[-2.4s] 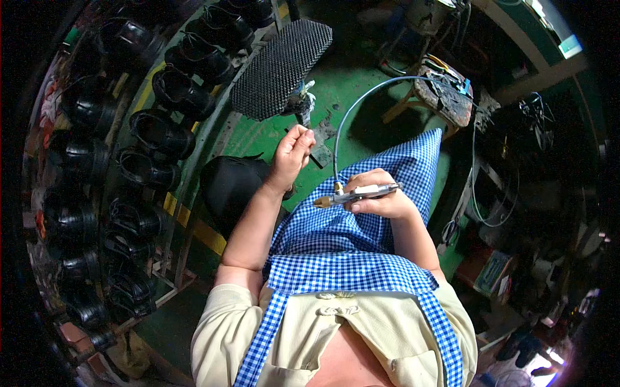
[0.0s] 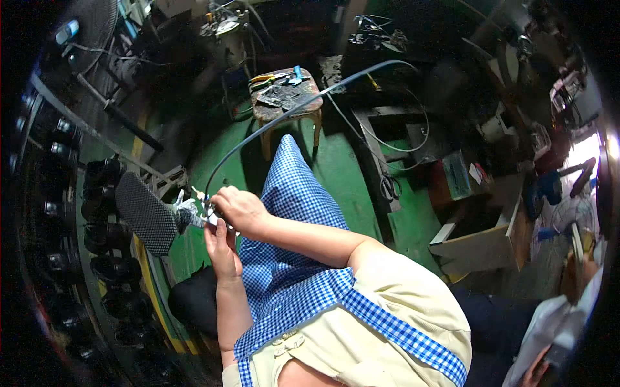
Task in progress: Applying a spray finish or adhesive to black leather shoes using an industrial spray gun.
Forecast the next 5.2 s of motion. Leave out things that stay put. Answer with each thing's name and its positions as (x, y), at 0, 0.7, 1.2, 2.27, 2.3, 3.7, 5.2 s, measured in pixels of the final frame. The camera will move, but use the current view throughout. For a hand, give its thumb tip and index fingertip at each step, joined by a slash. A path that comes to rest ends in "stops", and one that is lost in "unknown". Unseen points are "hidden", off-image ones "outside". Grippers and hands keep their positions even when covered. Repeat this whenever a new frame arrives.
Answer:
metal spray gun with blue hose: (209, 215) (218, 204) (211, 213) (243, 205) (244, 206) (222, 153) (221, 196)
black leather lace-up shoe: hidden hidden hidden hidden hidden outside (128, 219)
left hand: (218, 221)/(213, 208) (222, 211)/(211, 198) (215, 223)/(207, 208) (243, 220)/(225, 206) (244, 223)/(221, 207) outside (178, 252)/(151, 244)
right hand: (223, 217)/(214, 200) (256, 228)/(235, 207) (385, 119)/(368, 94) (257, 219)/(238, 198) (258, 216)/(241, 197) (231, 166)/(221, 148) (216, 206)/(216, 195)

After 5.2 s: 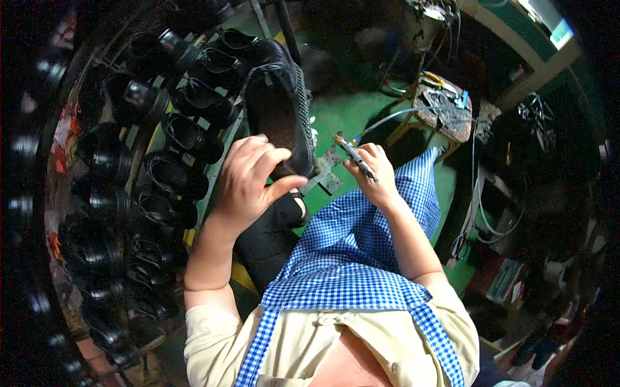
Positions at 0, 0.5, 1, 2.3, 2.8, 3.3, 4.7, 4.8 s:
metal spray gun with blue hose: (356, 158) (320, 162) (360, 168) (353, 165) (369, 179) (379, 196) (365, 87) (360, 86)
black leather lace-up shoe: (277, 114) (266, 108) (265, 109) (272, 110) (280, 109) (285, 112) (266, 115) (263, 114)
left hand: (303, 181)/(285, 154) (256, 202)/(272, 173) (240, 205)/(271, 181) (266, 191)/(299, 169) (289, 179)/(313, 159) (302, 173)/(322, 149) (328, 43)/(298, 32) (324, 41)/(294, 30)
right hand: (346, 162)/(351, 153) (313, 168)/(322, 160) (347, 179)/(353, 175) (336, 177)/(352, 177) (355, 193)/(364, 187) (363, 211)/(372, 197) (348, 92)/(356, 94) (343, 91)/(352, 95)

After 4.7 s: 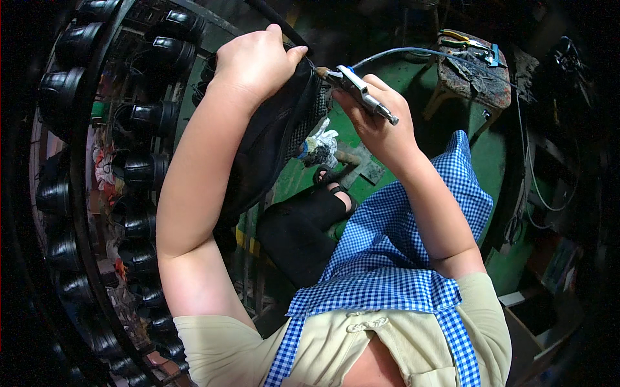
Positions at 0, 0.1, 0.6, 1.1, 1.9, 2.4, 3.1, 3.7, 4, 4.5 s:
metal spray gun with blue hose: (355, 90) (349, 90) (328, 116) (328, 150) (337, 178) (341, 177) (368, 188) (399, 205) (409, 195) (411, 142)
black leather lace-up shoe: (269, 135) (267, 134) (262, 141) (262, 147) (253, 140) (258, 139) (266, 152) (272, 148) (273, 143) (266, 129)
black mesh rotating shoe platform: (303, 114) (303, 113) (299, 114) (289, 107) (293, 114) (295, 112) (279, 112) (267, 107) hidden hidden
left hand: (302, 47)/(267, 45) (297, 46)/(264, 43) (279, 46)/(243, 46) (258, 54)/(231, 60) (188, 180)/(185, 166) (227, 225)/(241, 210) (269, 223)/(283, 204) (305, 204)/(318, 168) (318, 181)/(325, 143) (334, 125)/(322, 94)
right hand: (336, 102)/(347, 100) (330, 102)/(342, 102) (313, 124)/(324, 120) (312, 160)/(328, 156) (325, 188)/(336, 181) (326, 190)/(339, 183) (354, 200)/(367, 192) (381, 219)/(393, 204) (390, 206)/(401, 194) (387, 152)/(399, 147)

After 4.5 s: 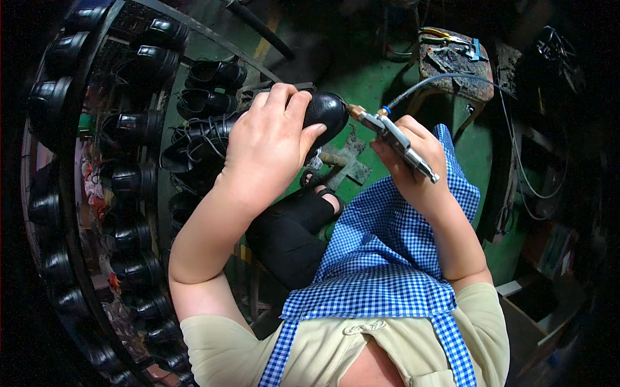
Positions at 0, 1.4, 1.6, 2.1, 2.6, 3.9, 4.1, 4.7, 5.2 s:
metal spray gun with blue hose: (394, 138) (309, 142) (307, 159) (312, 188) (317, 200) (384, 146) (356, 156) (368, 137) (320, 114)
black leather lace-up shoe: (250, 134) (241, 154) (240, 154) (236, 156) (238, 158) (268, 133) (253, 151) (232, 180) (243, 191)
black mesh rotating shoe platform: hidden (274, 130) (272, 133) (267, 135) (269, 137) (277, 154) stops
left hand: (317, 126)/(305, 96) (247, 64)/(224, 84) (240, 66)/(220, 81) (236, 66)/(219, 87) (242, 68)/(220, 85) (232, 117)/(229, 123) (218, 144)/(220, 135) (206, 214)/(210, 190) (222, 226)/(223, 207)
right hand: (371, 150)/(383, 145) (296, 153)/(306, 149) (292, 170)/(307, 165) (298, 201)/(314, 193) (306, 213)/(314, 202) (372, 154)/(379, 147) (347, 163)/(355, 154) (355, 148)/(361, 141) (302, 128)/(316, 128)

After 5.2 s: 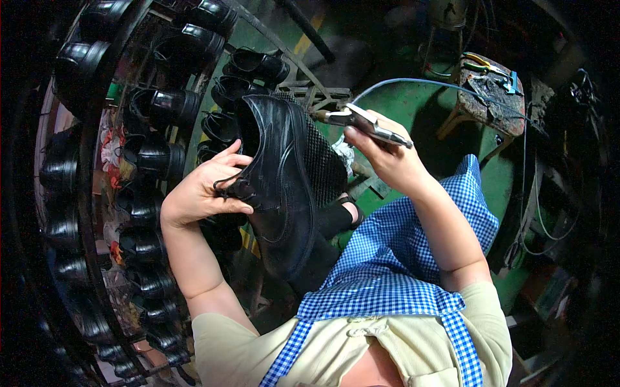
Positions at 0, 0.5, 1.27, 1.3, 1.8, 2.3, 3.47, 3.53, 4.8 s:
metal spray gun with blue hose: (363, 124) (347, 105) (350, 121) (351, 126) (393, 145) (442, 120) (492, 93) (492, 90) (466, 62)
black leather lace-up shoe: (276, 186) (276, 185) (278, 187) (279, 188) (280, 183) (266, 244) (215, 287) (215, 289) hidden
black leather lace-up shoe: hidden hidden hidden hidden hidden hidden (217, 261) (217, 261) (226, 304)
black mesh rotating shoe platform: (322, 160) (322, 160) (322, 160) (322, 160) (322, 160) (322, 160) (322, 160) (322, 160) (354, 87)
left hand: (249, 216)/(254, 198) (247, 218)/(252, 195) (253, 215)/(259, 197) (253, 215)/(260, 196) (258, 200)/(264, 180) (248, 250)/(251, 246) (186, 279)/(191, 285) (185, 281)/(190, 284) (215, 322)/(184, 330)
right hand: (345, 135)/(356, 136) (324, 114)/(331, 118) (325, 136)/(333, 132) (326, 140)/(334, 135) (375, 159)/(374, 151) (438, 130)/(426, 129) (477, 103)/(475, 87) (477, 100)/(475, 86) (457, 86)/(449, 71)

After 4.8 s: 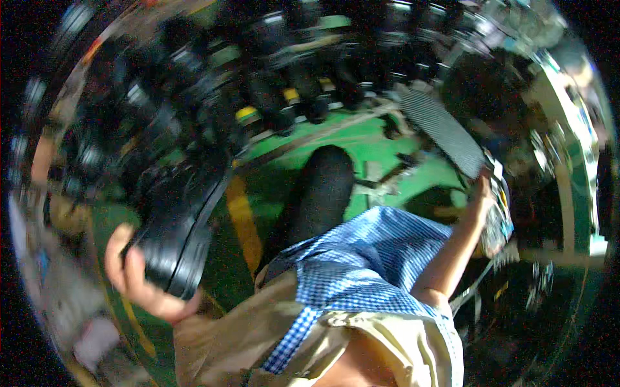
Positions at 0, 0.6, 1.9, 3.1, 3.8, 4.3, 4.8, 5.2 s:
metal spray gun with blue hose: (494, 176) (468, 183) (460, 208) (456, 211) (457, 237) (465, 241) (487, 208) (492, 173)
black leather lace-up shoe: (179, 227) (425, 108) (412, 109) (407, 106) (424, 119) (432, 130) (453, 125) (414, 115)
black mesh rotating shoe platform: (443, 132) (460, 151) (467, 147) (470, 147) (482, 155) (479, 154) (448, 141) (428, 134)
left hand: (178, 254)/(127, 246) (452, 117)/(437, 118) (407, 180)/(441, 166) (410, 171)/(443, 180) (458, 177)/(475, 181) (464, 181)/(496, 176) (491, 155)/(507, 140) (492, 121)/(492, 98)
right hand: (475, 184)/(479, 171) (460, 174)/(460, 163) (453, 202)/(454, 202) (447, 207)/(452, 216) (447, 235)/(455, 238) (453, 239)/(464, 237) (479, 199)/(483, 206) (484, 164)/(485, 174)

